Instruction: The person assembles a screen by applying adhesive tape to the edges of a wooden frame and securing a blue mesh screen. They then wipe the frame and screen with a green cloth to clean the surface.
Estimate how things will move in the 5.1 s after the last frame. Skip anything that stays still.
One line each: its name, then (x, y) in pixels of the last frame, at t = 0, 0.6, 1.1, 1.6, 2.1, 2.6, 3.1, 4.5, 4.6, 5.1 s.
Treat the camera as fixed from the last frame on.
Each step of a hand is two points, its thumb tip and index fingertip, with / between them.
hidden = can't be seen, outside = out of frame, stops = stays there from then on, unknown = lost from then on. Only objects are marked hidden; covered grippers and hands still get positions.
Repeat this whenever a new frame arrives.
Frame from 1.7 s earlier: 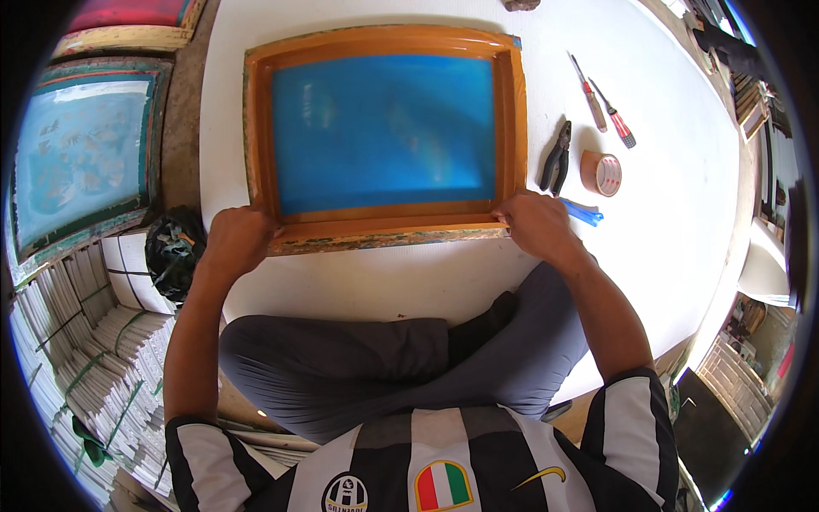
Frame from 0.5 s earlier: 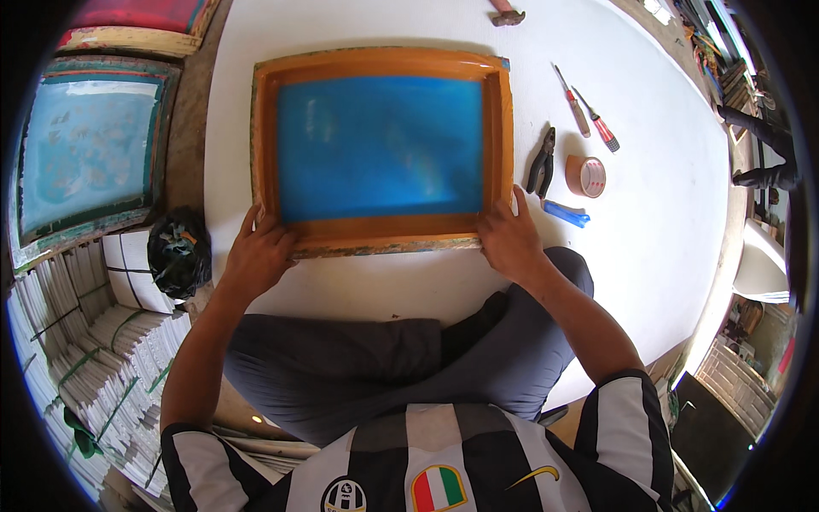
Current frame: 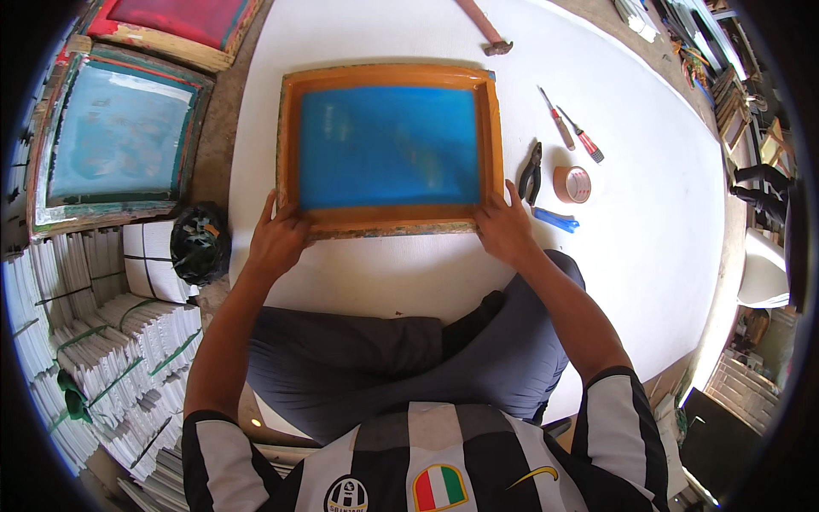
wooden frame with blue mesh: (389, 148) (390, 117) (386, 114) stops
blue utility knife: (555, 220) (555, 220) (553, 220) (551, 219) (495, 171) (492, 172) (499, 190) (542, 212) stops
left hand: (306, 242)/(308, 222) (304, 207)/(304, 183) (308, 207)/(305, 181) (451, 195)/(448, 162) (471, 193)/(479, 173) (471, 192)/(481, 177) (470, 192)/(477, 178) (457, 212)/(460, 182) (455, 212)/(456, 178) (420, 220)/(412, 179)
right hand: (482, 228)/(479, 213) (484, 206)/(480, 178) (512, 201)/(520, 175) (552, 229)/(557, 220) (510, 168)/(501, 170) (504, 166)/(505, 167) (494, 179)/(508, 180) (481, 191)/(480, 181) (483, 190)/(482, 182) (477, 196)/(468, 180)

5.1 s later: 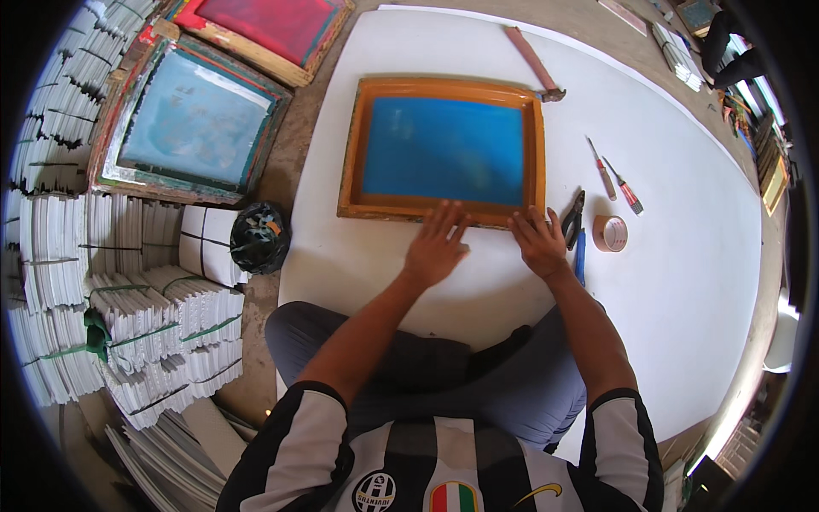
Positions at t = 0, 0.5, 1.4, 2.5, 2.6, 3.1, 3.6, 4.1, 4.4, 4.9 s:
left hand: (467, 251)/(465, 212) (389, 239)/(382, 201) (340, 198)/(342, 198) (360, 205)/(345, 205) (359, 204)/(345, 204) (353, 201)/(346, 203) stops
right hand: (522, 235)/(515, 219) (488, 230)/(480, 205) (383, 237)/(383, 205) (375, 240)/(380, 203) (381, 243)/(387, 206) (361, 236)/(369, 208) (359, 234)/(370, 207) (500, 231)/(505, 216) (545, 217)/(560, 222) (547, 224)/(548, 230)

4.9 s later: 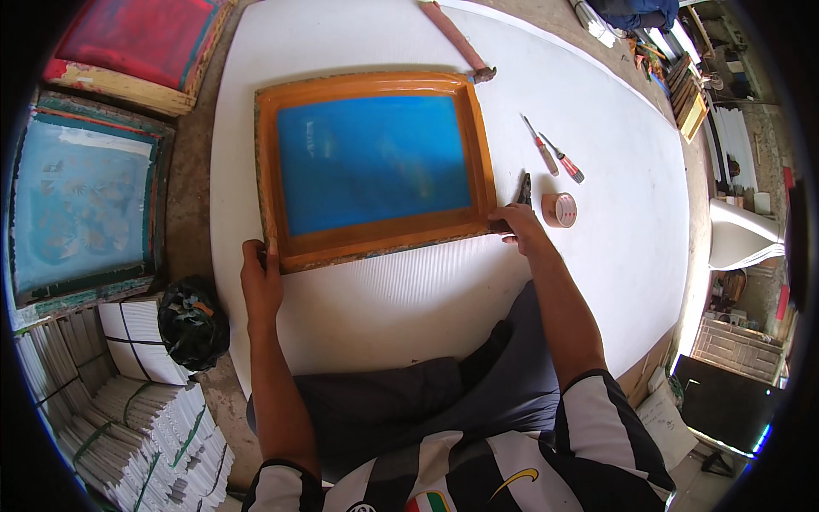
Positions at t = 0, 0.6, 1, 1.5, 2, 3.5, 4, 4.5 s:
right hand: (492, 213)/(493, 218) (497, 215)/(495, 215) (501, 221)/(509, 212) (493, 242)/(501, 226) (493, 241)/(495, 229) (477, 212)/(483, 211) (458, 214)/(468, 211) (432, 218)/(444, 222)

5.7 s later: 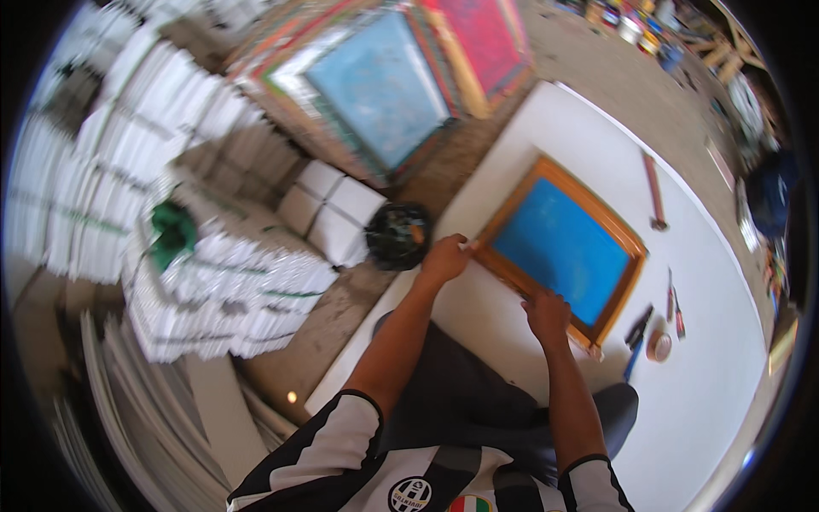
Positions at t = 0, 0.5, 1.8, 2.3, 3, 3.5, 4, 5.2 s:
green cloth: (173, 232) (173, 232) (514, 355) (517, 326) (517, 326) (517, 326) (517, 326) (518, 210)
left hand: (472, 244)/(463, 241) (214, 268)/(228, 268) (519, 332)/(517, 324) (499, 226)/(487, 215) stops
right hand: (526, 313)/(538, 296) (244, 267)/(219, 240) (522, 355)/(523, 348) (527, 232)/(538, 213) (525, 209)/(535, 193) (527, 209)/(533, 193) (527, 220)/(530, 204) (527, 206)/(532, 196)

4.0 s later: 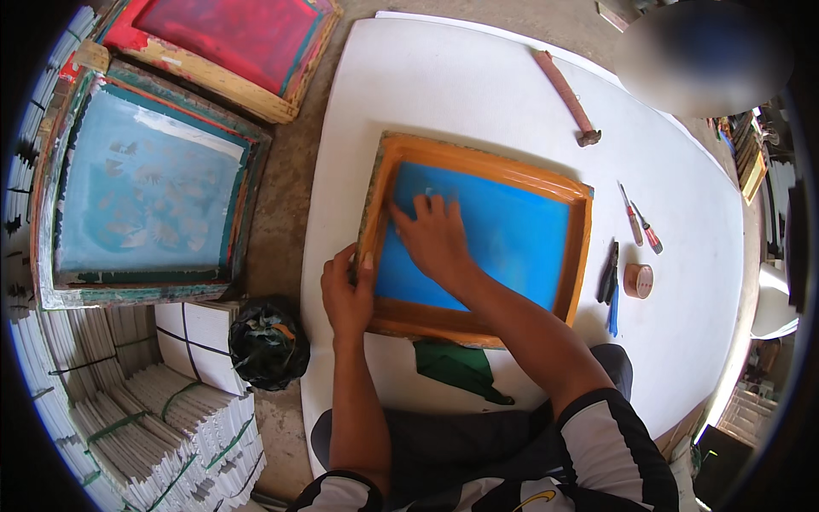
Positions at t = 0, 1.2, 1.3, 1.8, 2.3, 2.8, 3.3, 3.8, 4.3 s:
green cloth: (457, 367) (387, 220) (390, 215) (393, 202) (394, 199) (396, 211) (394, 216) (382, 281) (385, 261)
right hand: (405, 224)/(399, 201) (397, 203)/(399, 186) (400, 201)/(403, 181) (405, 182)/(406, 172) (410, 179)/(408, 174) (408, 197)/(407, 194) (409, 200)/(409, 193) (395, 279)/(395, 273) (400, 248)/(401, 244)

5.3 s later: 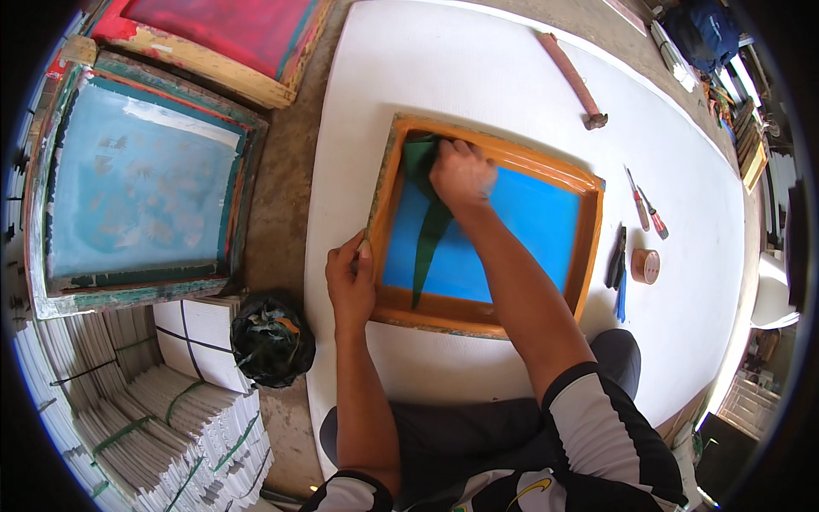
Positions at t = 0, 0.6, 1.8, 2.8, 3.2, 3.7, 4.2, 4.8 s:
green cloth: (425, 179) (471, 188) (542, 267) (508, 304) (383, 299) (380, 303) (544, 324) (390, 306)
right hand: (445, 159)/(446, 152) (494, 177)/(490, 161) (568, 250)/(568, 250) (528, 316)/(531, 311) (405, 299)/(405, 296) (401, 299)/(405, 295) (559, 323)/(559, 321) (405, 291)/(406, 291)

